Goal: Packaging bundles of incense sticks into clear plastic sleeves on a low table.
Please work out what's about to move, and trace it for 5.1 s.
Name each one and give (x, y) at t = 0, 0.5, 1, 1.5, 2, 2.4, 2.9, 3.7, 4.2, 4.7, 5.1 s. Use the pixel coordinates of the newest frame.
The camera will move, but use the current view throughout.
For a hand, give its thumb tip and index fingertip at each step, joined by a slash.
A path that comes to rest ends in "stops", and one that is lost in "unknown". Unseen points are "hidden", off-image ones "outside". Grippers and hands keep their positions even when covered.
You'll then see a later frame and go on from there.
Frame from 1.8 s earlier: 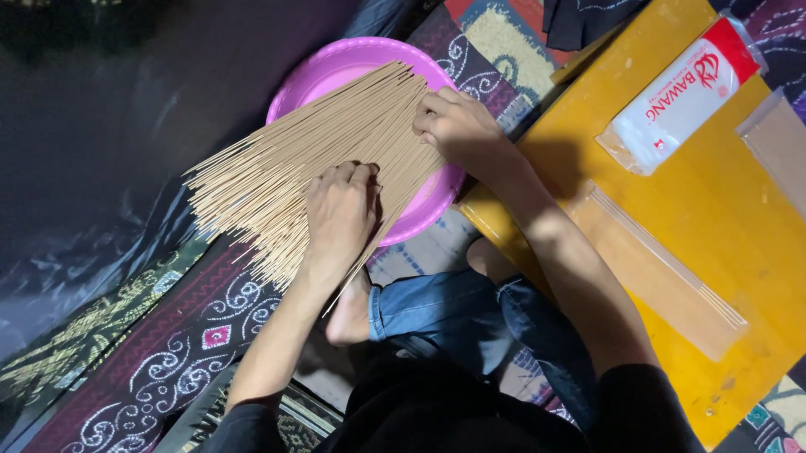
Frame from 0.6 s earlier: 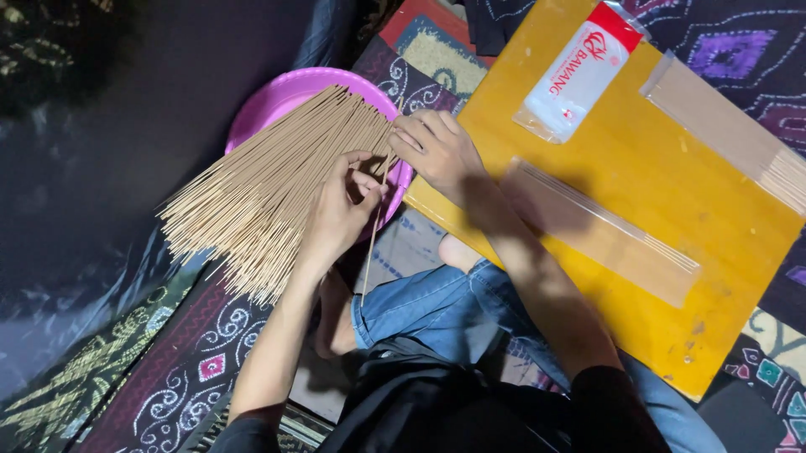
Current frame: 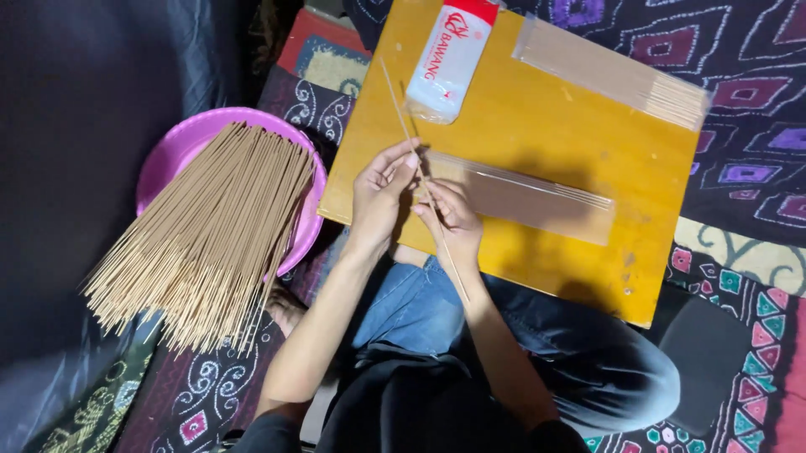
clear plastic sleeve with a few incense sticks: (516, 198) (516, 198) (516, 198) (516, 198) (516, 198) (516, 198) (516, 198) (504, 157) (512, 159) (523, 163) (518, 162)
incense stick: (424, 181) (593, 184) (682, 196) (691, 205) (691, 208) (712, 212) (753, 225) (761, 237) (736, 219) (718, 209) (710, 212)
left hand: (415, 162)/(415, 143) (532, 197)/(533, 180) (578, 180)/(577, 165) (609, 175)/(602, 163) (615, 189)/(616, 188) (631, 190)/(639, 182) (627, 191)/(619, 188) (640, 186)/(636, 180) (641, 189)/(641, 190) (653, 177)/(656, 167) (645, 172)/(652, 174)
right hand: (414, 206)/(430, 181) (596, 187)/(597, 182) (698, 194)/(691, 195) (698, 200)/(687, 206) (691, 205)/(682, 206) (674, 201)/(677, 199) (703, 207)/(700, 208) (714, 209)/(709, 214) (692, 195)/(684, 204) (675, 190)/(672, 198) (665, 189)/(664, 197)

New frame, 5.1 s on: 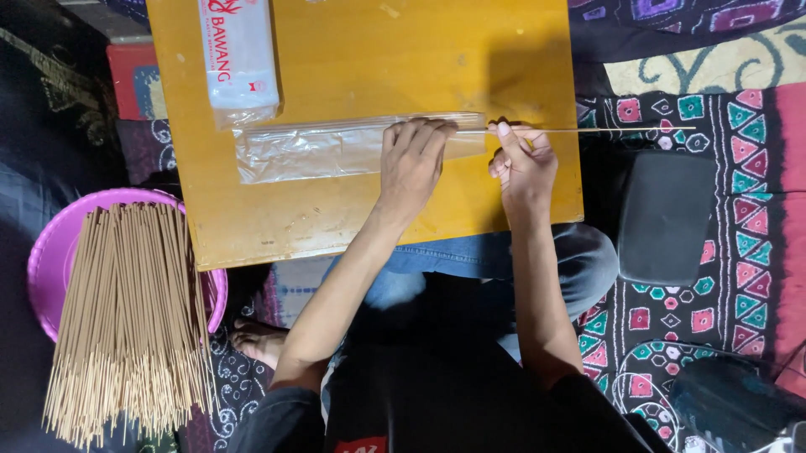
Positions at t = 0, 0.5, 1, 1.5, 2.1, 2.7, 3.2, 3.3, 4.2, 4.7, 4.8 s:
incense stick: (563, 130) (559, 125) (536, 128) (510, 126) (490, 124) (468, 125) (458, 129) (459, 128) (430, 126) (426, 124) (421, 123)
left hand: (451, 128)/(458, 128) (453, 132)/(456, 135) (445, 153)/(451, 147) (445, 152)/(451, 146) stops
right hand: (504, 124)/(511, 130) (544, 130)/(539, 128) (528, 130)/(536, 130) (503, 129)/(508, 129) (503, 117)/(497, 131) (502, 123)/(509, 112) (492, 129)/(493, 128) (496, 129)/(496, 127) (511, 124)/(512, 119) (498, 120)/(498, 120) (521, 116)/(517, 108)

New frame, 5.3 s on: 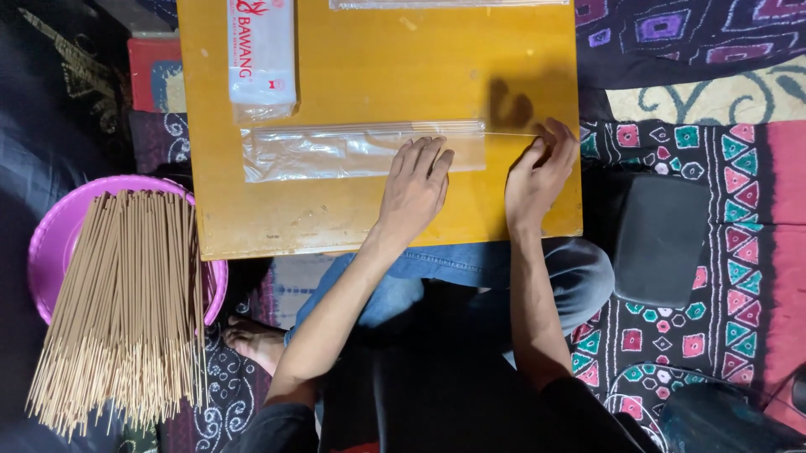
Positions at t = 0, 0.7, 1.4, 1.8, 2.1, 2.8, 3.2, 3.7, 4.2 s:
clear plastic sleeve with a few incense sticks: (364, 151) (366, 154) (364, 150) (371, 146) (374, 155) (370, 153) (385, 148) (392, 148) (395, 148)
incense stick: (418, 135) (378, 138) (372, 135) hidden hidden hidden hidden hidden hidden
left hand: (443, 165)/(451, 151) (445, 169)/(452, 156) (446, 166)/(453, 155) (395, 148)/(389, 138) (404, 154)/(393, 143) (337, 157)/(314, 146) (345, 164)/(327, 153) (346, 165)/(328, 130) (349, 167)/(330, 131)
right hand: (542, 140)/(545, 119) (504, 142)/(513, 122) (492, 139)/(503, 122) (469, 144)/(471, 138) (425, 151)/(423, 150) (408, 152)/(395, 146) (422, 151)/(404, 139) (385, 160)/(390, 128) (387, 162)/(391, 125)

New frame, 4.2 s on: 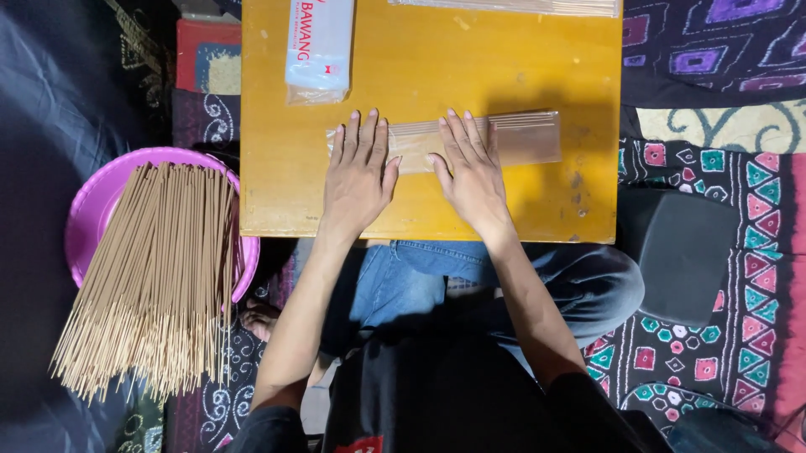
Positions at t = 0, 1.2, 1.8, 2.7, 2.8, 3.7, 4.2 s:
left hand: (398, 157)/(384, 121) (396, 157)/(410, 134) (401, 154)/(402, 137) (402, 152)/(393, 131) (403, 152)/(392, 132) (404, 153)/(395, 133) (405, 150)/(398, 120)
right hand: (432, 157)/(441, 121) (431, 155)/(431, 138) (431, 153)/(431, 137) (434, 152)/(430, 136) (435, 153)/(430, 135) (435, 150)/(432, 137) (429, 155)/(433, 125)

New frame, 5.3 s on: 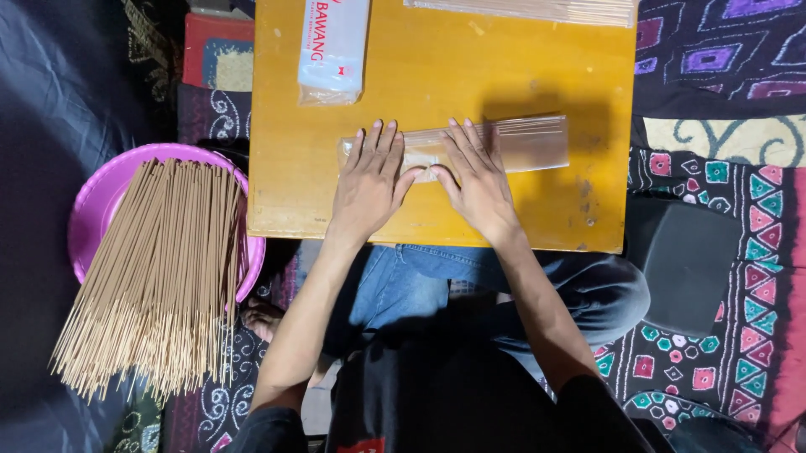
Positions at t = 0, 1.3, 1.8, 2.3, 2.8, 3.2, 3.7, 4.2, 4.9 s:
clear plastic sleeve with a few incense sticks: (455, 150) (449, 145) (445, 145) (446, 144) (448, 145) (457, 146) (429, 144) (436, 147) (449, 144)
left hand: (422, 171)/(400, 135) (415, 155)/(411, 126) (415, 157)/(412, 141) (415, 154)/(409, 122) (418, 160)/(411, 126) (427, 161)/(413, 124) (477, 154)/(465, 111) (490, 158)/(479, 116) (474, 150)/(472, 117)
right hand: (431, 168)/(441, 134) (428, 168)/(441, 131) (430, 161)/(446, 141) (427, 161)/(443, 126) (421, 157)/(442, 113) (425, 163)/(435, 119) (551, 130)/(572, 102) (558, 137)/(594, 103) (550, 142)/(574, 109)

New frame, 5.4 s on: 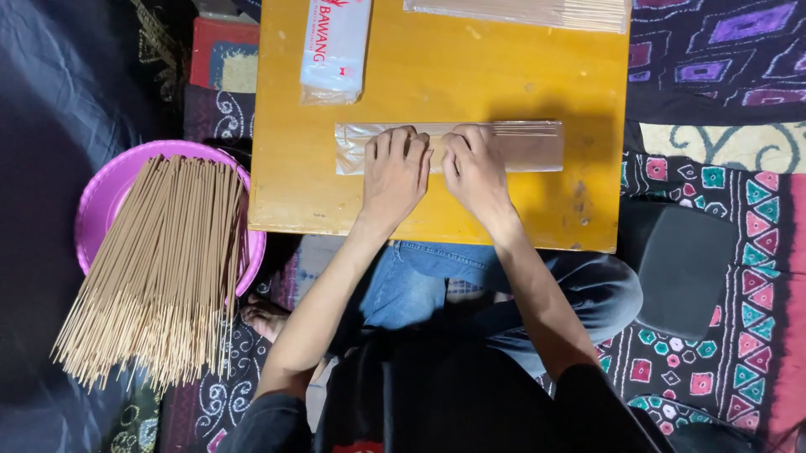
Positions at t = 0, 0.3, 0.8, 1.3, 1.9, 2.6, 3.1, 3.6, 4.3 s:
incense stick: hidden hidden hidden hidden hidden hidden (177, 320) (177, 320) (103, 228)
left hand: (431, 150)/(426, 138) (433, 150)/(418, 134) (433, 151)/(423, 121) (424, 148)/(420, 127) (331, 183)/(333, 171) (184, 272)/(170, 256) (155, 300)/(146, 293) (135, 302)/(141, 294) (109, 246)/(111, 241)
right hand: (450, 148)/(445, 145) (467, 143)/(463, 140) (444, 151)/(453, 120) (444, 151)/(446, 123) (341, 181)/(350, 179) (195, 235)/(184, 228) (153, 261)/(145, 261) (118, 259)/(125, 262) (156, 270)/(129, 240)

